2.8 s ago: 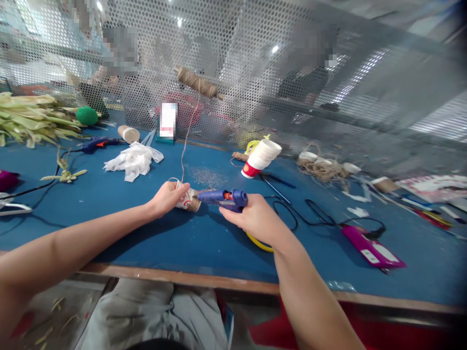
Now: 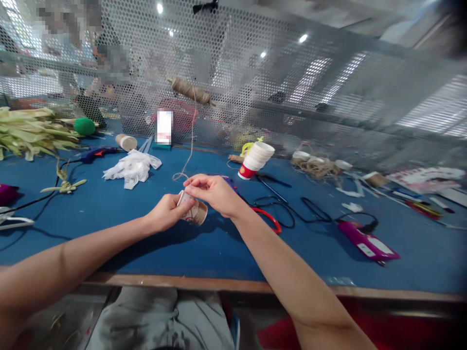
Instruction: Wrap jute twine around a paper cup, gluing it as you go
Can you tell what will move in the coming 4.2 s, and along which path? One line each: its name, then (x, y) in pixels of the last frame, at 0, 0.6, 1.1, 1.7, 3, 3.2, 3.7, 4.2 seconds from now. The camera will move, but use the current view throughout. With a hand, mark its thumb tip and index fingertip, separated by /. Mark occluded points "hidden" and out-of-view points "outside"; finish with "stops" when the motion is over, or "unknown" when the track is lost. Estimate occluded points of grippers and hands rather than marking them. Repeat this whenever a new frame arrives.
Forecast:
paper cup partly wrapped in twine: (193, 211) (194, 211) (194, 208) (193, 209) (183, 195) (186, 197) (186, 202) (188, 205)
blue hot glue gun: (229, 183) (229, 183) (229, 183) (229, 183) (229, 183) (229, 183) (224, 181) (226, 167)
strand of jute twine: (184, 171) (194, 171) (191, 173) (188, 175) (182, 164) (183, 165) (185, 168) (184, 169)
left hand: (194, 200)/(189, 214) (194, 195)/(191, 210) (190, 196)/(191, 210) (190, 196)/(190, 211) (186, 184)/(186, 189) (191, 195)/(192, 196) (191, 194)/(193, 199) (191, 195)/(194, 202)
right hand: (186, 189)/(187, 194) (198, 184)/(200, 188) (196, 187)/(198, 193) (193, 190)/(195, 197) (189, 209)/(191, 184) (197, 195)/(193, 191) (224, 185)/(228, 186) (226, 180)/(226, 177)

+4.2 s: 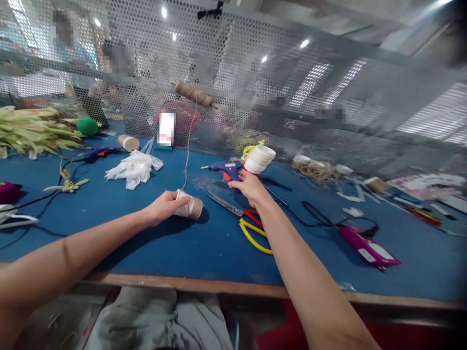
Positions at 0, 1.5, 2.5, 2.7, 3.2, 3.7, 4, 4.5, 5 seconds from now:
blue hot glue gun: (228, 169) (219, 203) (220, 203) (221, 202) (223, 200) stops
left hand: (193, 197)/(195, 204) (188, 189)/(189, 198) (186, 190)/(186, 201) (186, 190)/(186, 202) (185, 191)/(182, 205) stops
right hand: (227, 182)/(227, 179) (216, 211)/(224, 216) (217, 212)/(224, 217) (218, 210)/(227, 216) (218, 208)/(227, 215) (220, 211)/(229, 219) (218, 208)/(225, 215) stops

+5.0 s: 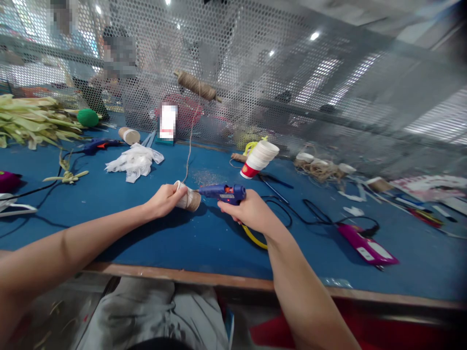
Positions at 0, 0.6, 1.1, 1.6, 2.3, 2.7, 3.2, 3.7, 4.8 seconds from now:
paper cup partly wrapped in twine: (188, 198) (188, 198) (187, 197) (186, 197) (186, 198) (188, 198) (189, 199) (193, 194) (200, 209)
blue hot glue gun: (227, 193) (227, 195) (227, 197) (222, 202) (226, 199) (226, 194) (224, 190) (233, 169) (227, 179)
left hand: (187, 187)/(183, 201) (187, 188)/(183, 201) (186, 186)/(183, 200) (187, 184)/(188, 196) (187, 185)/(186, 199) (186, 186)/(185, 200) (187, 188)/(184, 201) (190, 193)/(193, 201) (197, 203)/(198, 214)
right hand: (220, 204)/(225, 210) (220, 205)/(226, 212) (221, 208)/(229, 215) (220, 212)/(231, 219) (221, 208)/(230, 216) (220, 205)/(225, 211) (217, 201)/(222, 208) (231, 174)/(232, 181) (201, 185)/(199, 186)

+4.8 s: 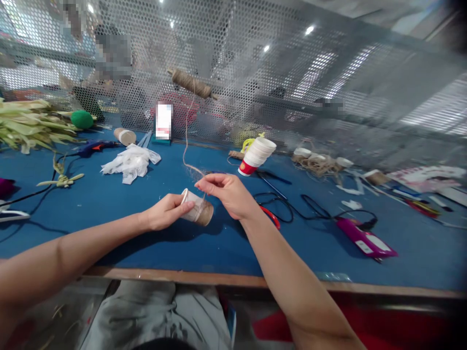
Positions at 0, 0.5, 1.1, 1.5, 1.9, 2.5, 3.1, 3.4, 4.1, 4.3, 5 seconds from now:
paper cup partly wrapped in twine: (197, 209) (193, 211) (196, 213) (197, 212) (198, 212) (196, 208) (188, 196) (188, 195) (193, 214) (192, 217) (191, 202)
left hand: (194, 203)/(196, 213) (193, 195)/(192, 210) (195, 205)/(195, 217) (194, 206)/(190, 220) (194, 205)/(186, 221) (191, 198)/(190, 211) (187, 185)/(193, 191) (190, 193)/(192, 192) (196, 207)/(186, 218) (196, 201)/(187, 219) (191, 193)/(186, 208)
right hand: (198, 184)/(196, 185) (206, 178)/(203, 181) (200, 180)/(198, 186) (198, 183)/(197, 190) (196, 186)/(195, 192) (192, 189)/(193, 197) (196, 200)/(192, 189) (195, 201)/(190, 185) (189, 193)/(188, 192) (187, 198)/(189, 195) (231, 187)/(234, 187)

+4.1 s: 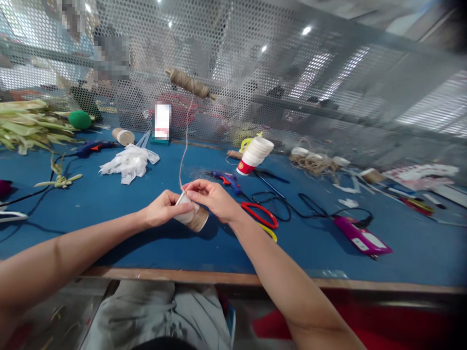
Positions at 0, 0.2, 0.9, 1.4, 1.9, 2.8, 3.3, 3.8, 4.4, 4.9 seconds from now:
paper cup partly wrapped in twine: (192, 214) (191, 216) (190, 202) (187, 195) (187, 195) (185, 193) (185, 193) (187, 194) stops
blue hot glue gun: (227, 180) (227, 180) (226, 178) (236, 167) (226, 185) (224, 191) (224, 192) (225, 187) stops
strand of jute twine: (181, 170) (183, 171) (177, 164) (176, 162) (176, 163) (177, 162) (177, 162) (176, 163) (179, 164) (180, 163)
left hand: (195, 206)/(185, 217) (194, 200)/(186, 218) (190, 193)/(185, 208) (189, 191)/(187, 200) (187, 187)/(178, 203) (186, 182)/(183, 196) (186, 183)/(184, 195) (186, 188)/(178, 202) stops
right hand: (187, 193)/(187, 192) (186, 197)/(188, 195) (230, 187)/(232, 187) (226, 179)/(228, 181) (218, 197)/(224, 204) (217, 203)/(224, 210) (217, 202)/(224, 209) (218, 198)/(223, 206) stops

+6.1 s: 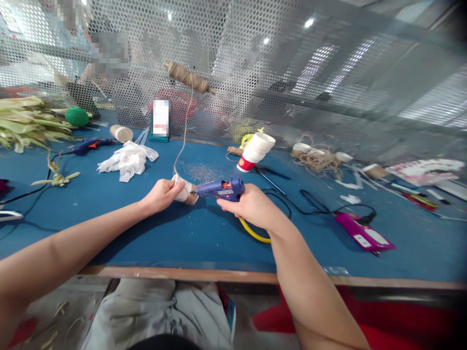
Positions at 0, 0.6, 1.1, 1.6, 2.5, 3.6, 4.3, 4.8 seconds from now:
paper cup partly wrapped in twine: (185, 192) (187, 193) (188, 193) (189, 197) (195, 204) (196, 205) (195, 205) (192, 191)
blue hot glue gun: (225, 189) (226, 183) (224, 179) (228, 171) hidden (229, 177) stops
strand of jute twine: (177, 159) (178, 160) (178, 160) (179, 160) (210, 158) (198, 162) (190, 163) (185, 161)
left hand: (185, 183)/(183, 196) (185, 186)/(179, 200) (186, 188)/(179, 201) (187, 192)/(179, 207) (191, 190)/(192, 206) (191, 199)/(187, 214) (192, 202)/(185, 216) (191, 190)/(195, 194)
right hand: (219, 202)/(225, 209) (219, 194)/(225, 203) (216, 191)/(221, 198) (224, 174)/(228, 183) (206, 171)/(206, 173) (200, 180)/(200, 186) (193, 187)/(195, 192) (199, 195)/(194, 180)

